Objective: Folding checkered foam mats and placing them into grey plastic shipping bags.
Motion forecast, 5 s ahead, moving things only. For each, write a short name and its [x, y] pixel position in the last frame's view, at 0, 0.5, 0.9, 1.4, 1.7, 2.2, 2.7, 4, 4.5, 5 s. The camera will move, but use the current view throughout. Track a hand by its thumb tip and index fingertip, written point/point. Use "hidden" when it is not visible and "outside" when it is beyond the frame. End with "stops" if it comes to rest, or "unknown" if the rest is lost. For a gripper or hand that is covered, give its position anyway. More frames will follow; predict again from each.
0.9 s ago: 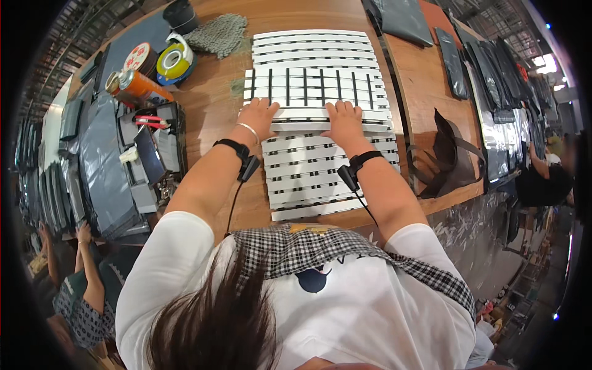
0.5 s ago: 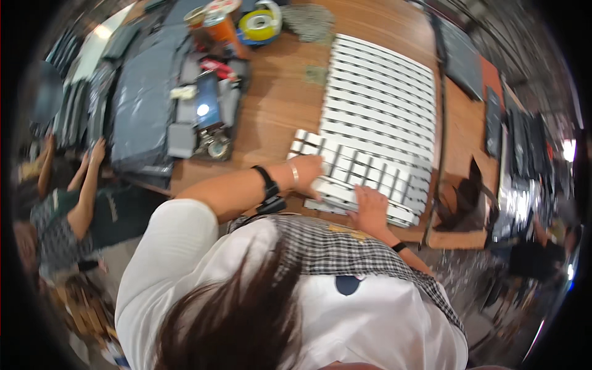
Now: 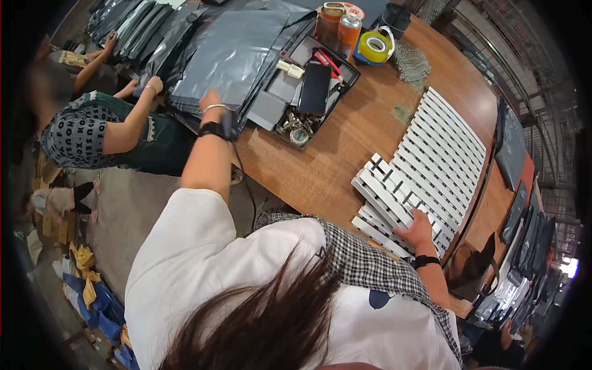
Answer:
folded white and black checkered mat: [396, 201] [400, 206] [395, 200] [396, 209] [391, 208] [395, 216] [394, 218] [394, 221] [407, 214] [386, 218]
grey plastic shipping bag: [231, 57] [243, 41] outside [517, 222] [457, 234] [445, 202] [448, 201] [473, 216] stops
left hand: [222, 91]/[216, 90] [248, 70]/[242, 72] outside [445, 130]/[446, 129] [408, 156]/[406, 153] [383, 127]/[382, 122] [380, 147]/[374, 143] [364, 176]/[376, 162] [365, 191]/[388, 177] [352, 193]/[379, 184]
right hand: [395, 229]/[411, 210] [397, 233]/[415, 216] [399, 232]/[416, 215] [388, 228]/[405, 216] [387, 227]/[402, 213] [386, 231]/[400, 216] [383, 233]/[398, 221] [388, 230]/[406, 215] [395, 215]/[412, 207] [377, 228]/[394, 209]

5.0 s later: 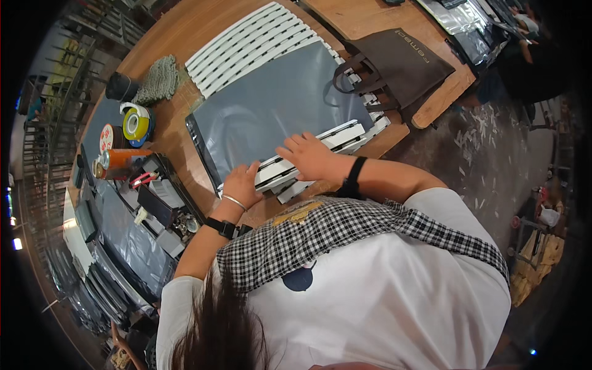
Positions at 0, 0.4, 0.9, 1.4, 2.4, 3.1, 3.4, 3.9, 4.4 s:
folded white and black checkered mat: [294, 161] [283, 145] [280, 138] hidden hidden hidden hidden hidden hidden
grey plastic shipping bag: [273, 111] [267, 110] [271, 118] [262, 138] [222, 206] [130, 278] [145, 268] [148, 264] hidden
left hand: [257, 189]/[256, 159] [257, 173]/[253, 138] [253, 172]/[249, 140] [254, 181]/[247, 149] [252, 197]/[234, 180] [174, 270]/[166, 282] [179, 266]/[175, 278] [183, 256]/[171, 245] [225, 235]/[209, 228]
right hand: [300, 175]/[284, 152] [292, 157]/[280, 132] [293, 149]/[286, 130] [295, 155]/[284, 128] [300, 161]/[290, 135] [320, 138]/[313, 123] [335, 142]/[336, 128] [387, 125]/[401, 96] [417, 120]/[402, 89]

